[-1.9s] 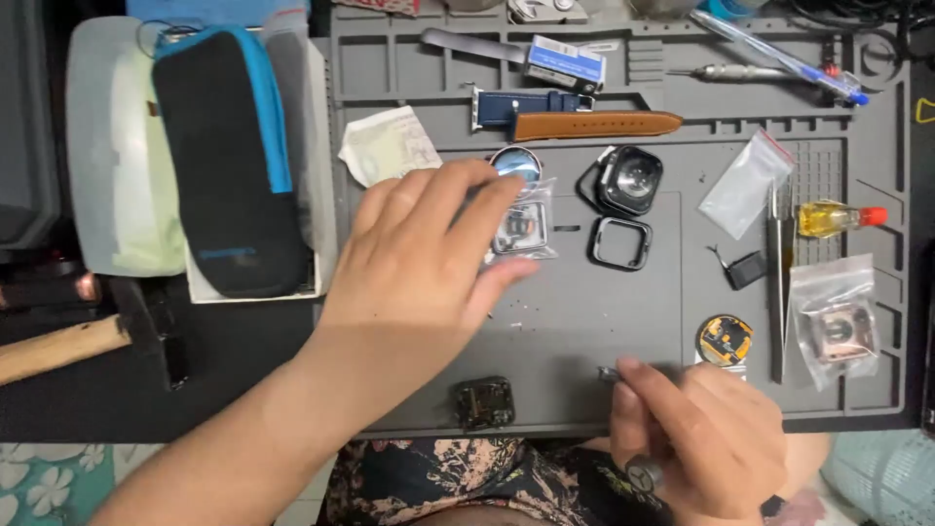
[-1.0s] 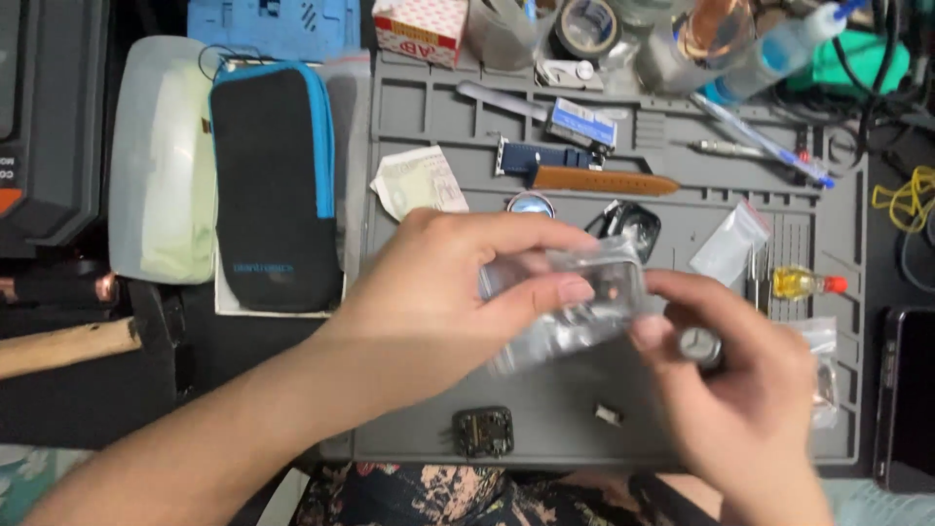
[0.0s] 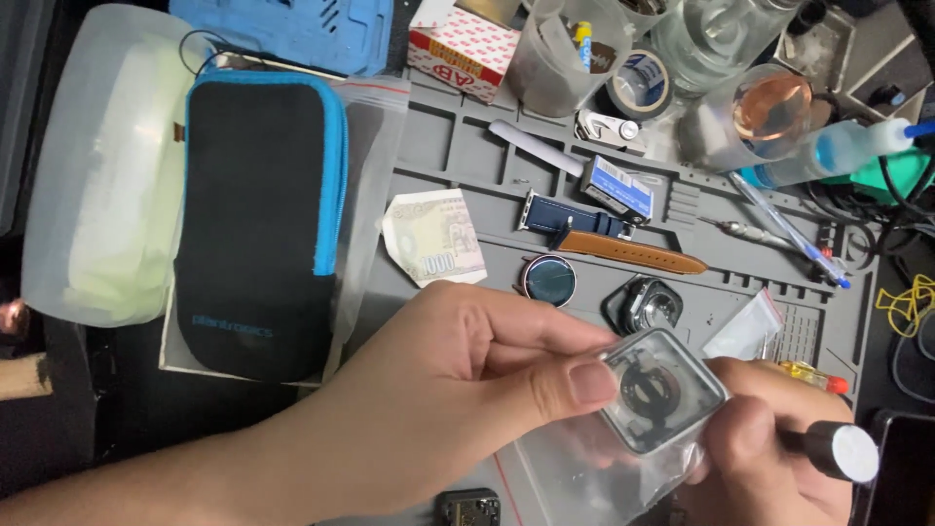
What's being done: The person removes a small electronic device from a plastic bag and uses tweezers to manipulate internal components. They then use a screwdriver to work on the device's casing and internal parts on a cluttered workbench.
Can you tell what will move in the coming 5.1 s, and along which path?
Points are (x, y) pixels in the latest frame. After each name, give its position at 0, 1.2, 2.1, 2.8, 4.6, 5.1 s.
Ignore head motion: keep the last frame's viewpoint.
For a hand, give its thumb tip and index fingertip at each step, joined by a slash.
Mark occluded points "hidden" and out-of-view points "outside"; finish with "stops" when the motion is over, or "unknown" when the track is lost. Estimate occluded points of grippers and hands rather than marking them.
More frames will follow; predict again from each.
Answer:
clear plastic zip bag: (606, 446) (609, 439) (589, 419) (585, 390) hidden hidden
silver smartwatch case: (657, 389) (657, 389) (644, 372) (635, 354) hidden hidden
black precision screwdriver with silver cap: (827, 447) (815, 435) (785, 409) (772, 432) (670, 356) (683, 360)
left hand: (609, 375)/(642, 347) (620, 413)/(630, 343) (601, 398)/(627, 323) (591, 376)/(618, 313) unknown
right hand: (732, 400)/(710, 487) (741, 407)/(686, 466) (712, 390)/(681, 453) (702, 383)/(679, 441) (651, 384)/(638, 356) (661, 409)/(630, 367)

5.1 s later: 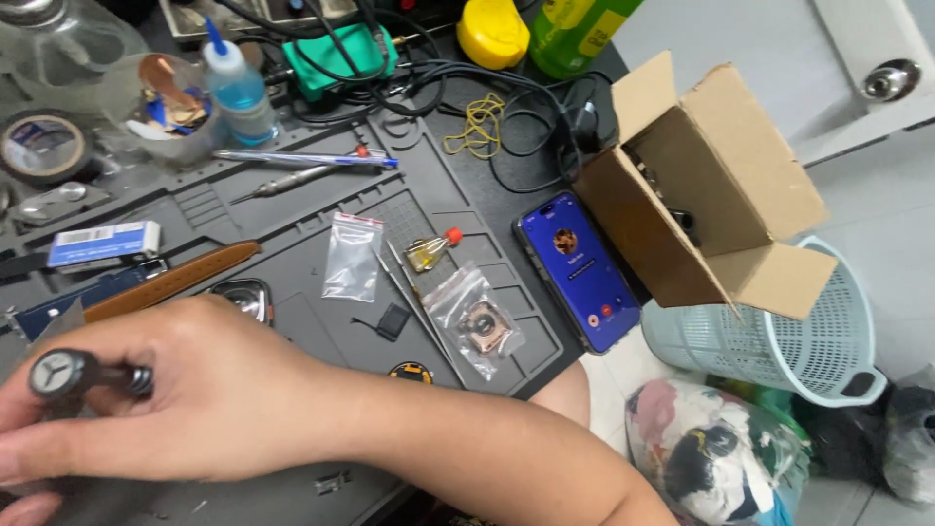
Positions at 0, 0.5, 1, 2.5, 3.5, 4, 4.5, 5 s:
clear plastic zip bag: hidden hidden (115, 417) (145, 382) (159, 380) (180, 355) (161, 412) (110, 435)
black precision screwdriver with silver cap: (88, 377) (108, 365) (106, 376) (155, 457) (90, 377) (181, 332) (177, 369) (25, 421)
right hand: (12, 458)/outside outside outside (69, 476)/(127, 455) (31, 429)/(64, 404) (141, 391)/(162, 389) (129, 447)/(160, 407) outside/(31, 487)

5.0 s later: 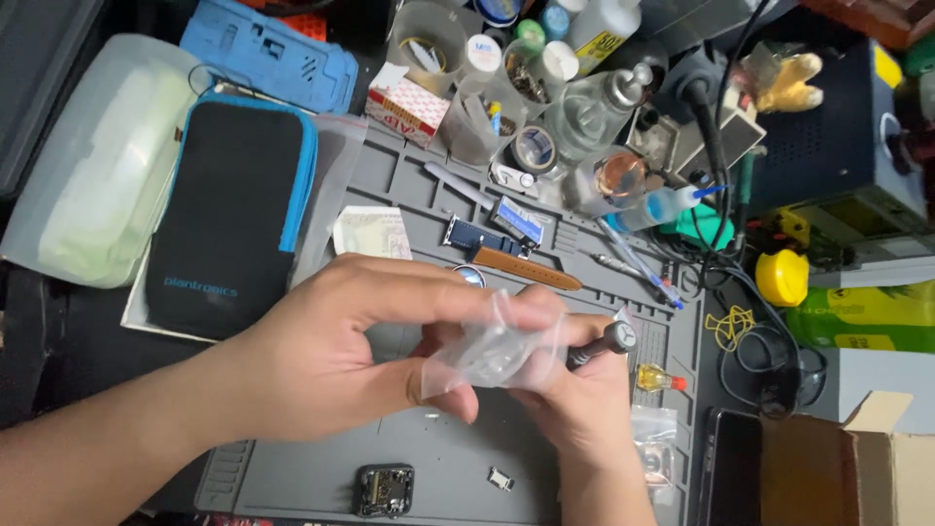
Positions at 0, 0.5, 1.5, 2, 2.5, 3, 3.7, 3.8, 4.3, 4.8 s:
clear plastic zip bag: (494, 348) (483, 328) (431, 292) (429, 248) (471, 273) (459, 251) stops
silver smartwatch case: (497, 352) (500, 336) (518, 313) (570, 287) (528, 310) (507, 332) (472, 294) (472, 297) (496, 326) (507, 339)
black precision screwdriver with silver cap: (602, 345) (620, 339) (651, 325) (687, 312) (634, 309) (615, 320) (786, 370) (803, 409) (680, 421) (654, 420)
metal tweezers: (701, 416) (701, 416) (701, 416) (701, 416) (701, 416) (701, 416) (701, 416) (701, 416) (701, 416) (673, 408)
left hand: (473, 381)/(537, 323) (484, 346)/(524, 307) (448, 296)/(460, 267) (439, 246)/(466, 204) (511, 379)/(517, 253) (507, 374)/(532, 298) (474, 330)/(489, 259) (474, 334)/(489, 262) (490, 362)/(523, 299) (501, 375)/(537, 313)
right hand: (527, 362)/(510, 360) (525, 335)/(518, 333) (545, 312)/(551, 316) (590, 285)/(593, 298) (548, 300)/(551, 306) (526, 327)/(530, 328) (764, 345)/(725, 318) (773, 409)/(729, 377) (659, 424)/(668, 407) (633, 416)/(637, 416)

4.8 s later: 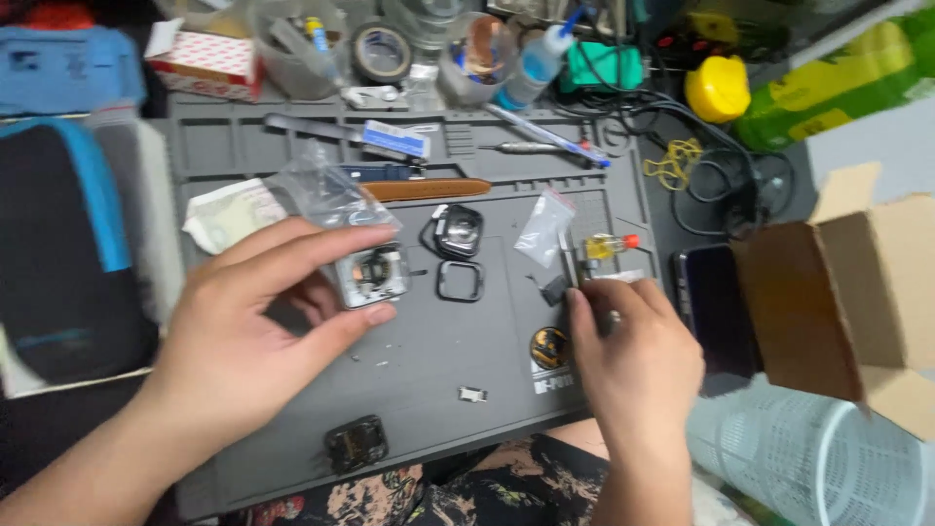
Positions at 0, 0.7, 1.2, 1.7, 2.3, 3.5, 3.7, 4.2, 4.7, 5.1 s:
silver smartwatch case: (373, 273) (381, 288) (381, 294) (355, 294) (323, 304) (325, 302) (326, 299) (333, 310) (332, 300) (331, 299)
metal tweezers: (571, 278) (572, 291) (572, 307) (368, 224) (146, 246) (257, 271) (213, 257) (195, 255) (197, 268) (190, 275)
left hand: (384, 311)/(392, 235) (382, 323)/(404, 255) (381, 331)/(401, 259) (354, 328)/(374, 263) (341, 348)/(313, 251) (336, 339)/(323, 250) (337, 335)/(326, 248) (348, 339)/(338, 254) (351, 343)/(336, 248) (343, 342)/(340, 250)
right hand: (575, 295)/(581, 294) (592, 310)/(601, 329) (686, 346)/(648, 283) (597, 218)/(555, 204) (433, 263)/(454, 251) (493, 312)/(487, 291) (486, 311)/(465, 288) (491, 313)/(455, 293) (457, 363)/(450, 306) (470, 354)/(443, 311)

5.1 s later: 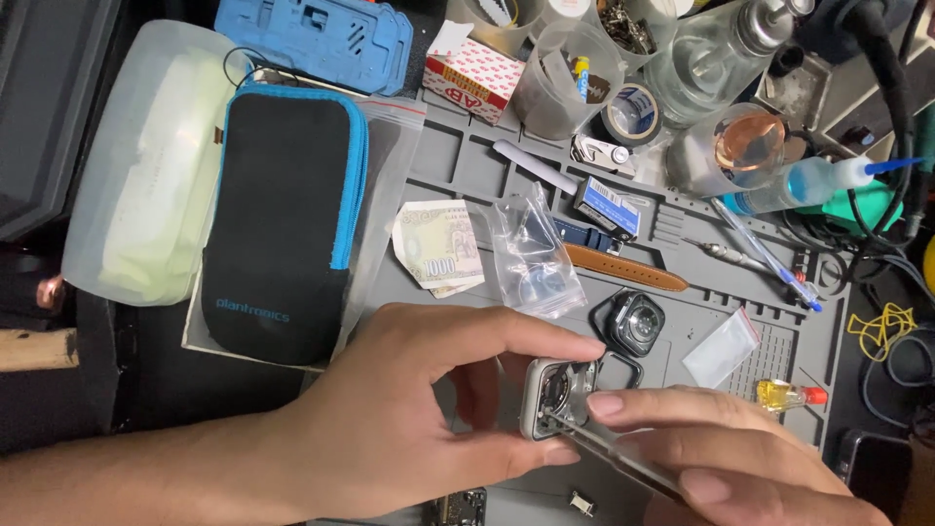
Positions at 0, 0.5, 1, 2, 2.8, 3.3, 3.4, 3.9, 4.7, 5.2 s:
silver smartwatch case: (560, 397) (562, 398) (565, 403) (564, 396) (567, 388) (563, 385) (563, 385) (563, 388) (565, 384) (550, 380)
metal tweezers: (657, 481) (659, 480) (709, 468) (704, 472) (705, 465) (698, 464) (698, 464) (803, 479) (676, 425) (658, 432)
left hand: (556, 453)/(592, 348) (565, 454)/(598, 353) (567, 454)/(606, 357) (566, 446)/(609, 354) (559, 433)/(614, 343) (558, 430)/(609, 342) (559, 432)/(610, 340) (557, 435)/(607, 344) (541, 405)/(577, 366) (526, 385)/(538, 382)
right hand: outside/(696, 473) outside/(675, 461) (801, 521)/(709, 443) outside/(697, 445) outside/(725, 449) (739, 515)/(715, 455) (747, 519)/(717, 461) (867, 477)/(783, 446) (592, 418)/(585, 398) (571, 412)/(578, 392)

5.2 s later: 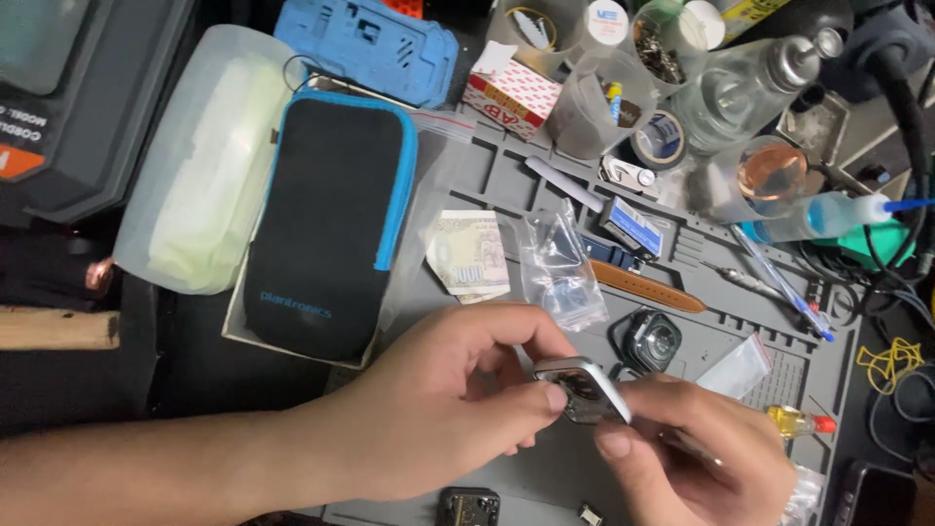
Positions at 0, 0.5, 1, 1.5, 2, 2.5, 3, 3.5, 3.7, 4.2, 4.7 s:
silver smartwatch case: (581, 390) (583, 383) (574, 390) (569, 388) (569, 394) (572, 400) (559, 355) (563, 362) (566, 360) (571, 370) (571, 384)
metal tweezers: (687, 446) (686, 426) (784, 458) (681, 452) (662, 442) (668, 442) (742, 413) (680, 369) (739, 369) (738, 466) (723, 434)
left hand: (559, 393)/(570, 391) (561, 388)/(578, 381) (556, 392)/(588, 374) (548, 397)/(581, 375) (546, 399)/(580, 374) (552, 404)/(586, 381) (540, 358)/(567, 331) (542, 370)/(564, 338) (549, 366)/(570, 333) (559, 377)/(577, 354) (561, 386)/(584, 374)
right hand: (602, 422)/(606, 403) (603, 412)/(610, 394) (835, 465)/(785, 429) (693, 491)/(695, 437) (705, 494)/(669, 436) (740, 469)/(673, 432) (717, 385)/(679, 393) (608, 374)/(591, 369) (649, 357)/(614, 362) (826, 490)/(735, 444) (746, 435)/(679, 409)

